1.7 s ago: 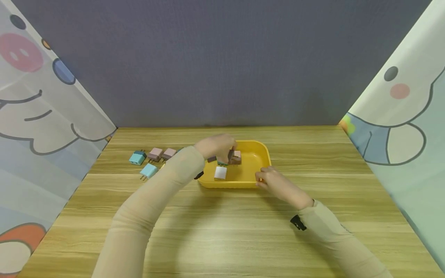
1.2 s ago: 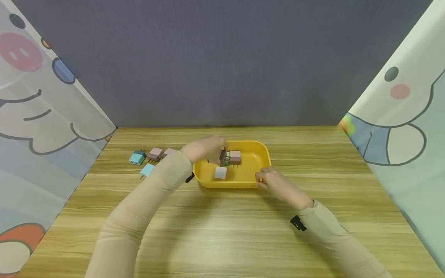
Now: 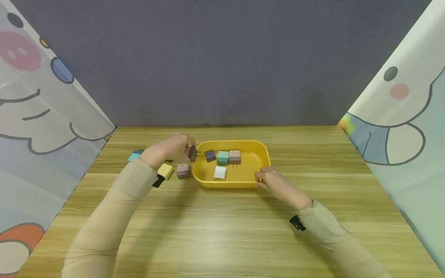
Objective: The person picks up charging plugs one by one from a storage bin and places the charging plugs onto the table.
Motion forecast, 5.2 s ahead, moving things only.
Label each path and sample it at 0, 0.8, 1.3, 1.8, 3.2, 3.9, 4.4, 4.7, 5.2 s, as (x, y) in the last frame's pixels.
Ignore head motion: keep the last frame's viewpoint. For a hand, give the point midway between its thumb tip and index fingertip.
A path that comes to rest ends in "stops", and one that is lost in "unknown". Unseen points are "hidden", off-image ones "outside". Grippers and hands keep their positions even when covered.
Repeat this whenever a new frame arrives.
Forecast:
pink and brown charging plug: (193, 154) (175, 153) (166, 154) (155, 154) (132, 163) (126, 174) stops
left hand: (191, 155) (171, 155) (161, 156) (150, 157) (126, 165) (122, 172) (119, 175) stops

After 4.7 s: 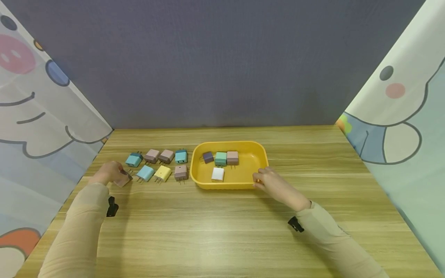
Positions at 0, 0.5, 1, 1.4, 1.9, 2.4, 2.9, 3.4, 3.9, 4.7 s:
left hand: (117, 178) (117, 179) (121, 173) (127, 165) (141, 156) (155, 151) (178, 148) (198, 152) (211, 163) (218, 175)

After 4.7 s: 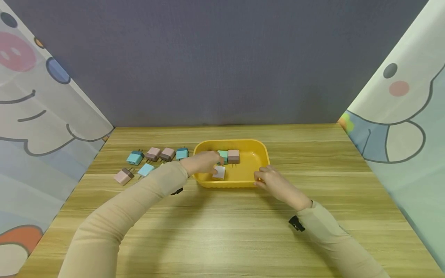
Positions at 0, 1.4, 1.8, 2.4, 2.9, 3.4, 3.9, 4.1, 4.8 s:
white charging plug: (219, 173) (221, 173) (221, 171) (218, 169) (211, 168) (205, 166) (198, 167) (196, 168) (187, 173)
left hand: (219, 173) (223, 176) (223, 174) (218, 171) (211, 170) (206, 168) (199, 169) (196, 171) (186, 176)

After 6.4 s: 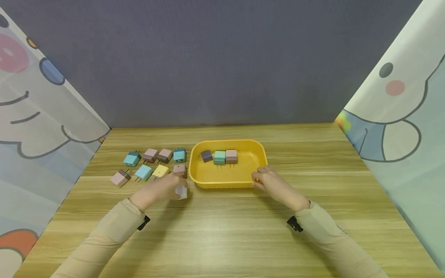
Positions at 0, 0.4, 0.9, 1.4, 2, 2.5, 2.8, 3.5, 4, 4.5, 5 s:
left hand: (179, 196) (178, 198) (178, 200) (179, 201) (186, 195) (188, 187) (192, 179) (206, 167) (216, 161) (225, 157) (230, 154)

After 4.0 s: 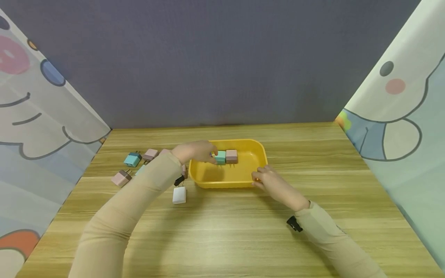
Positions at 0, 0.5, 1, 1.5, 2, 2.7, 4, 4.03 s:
left hand: (216, 161) (225, 156) (230, 154) (234, 154) (237, 156) (235, 160) stops

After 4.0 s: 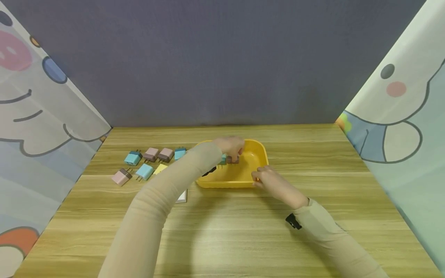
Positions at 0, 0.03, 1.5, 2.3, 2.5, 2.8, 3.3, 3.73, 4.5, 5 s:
pink and brown charging plug: (232, 158) (232, 158) (224, 164) (214, 165) (212, 167) (205, 168) (197, 170) (189, 174) (178, 180) (172, 184)
left hand: (234, 158) (234, 159) (228, 163) (217, 165) (212, 167) (205, 169) (198, 172) (189, 178) (176, 183) (170, 188)

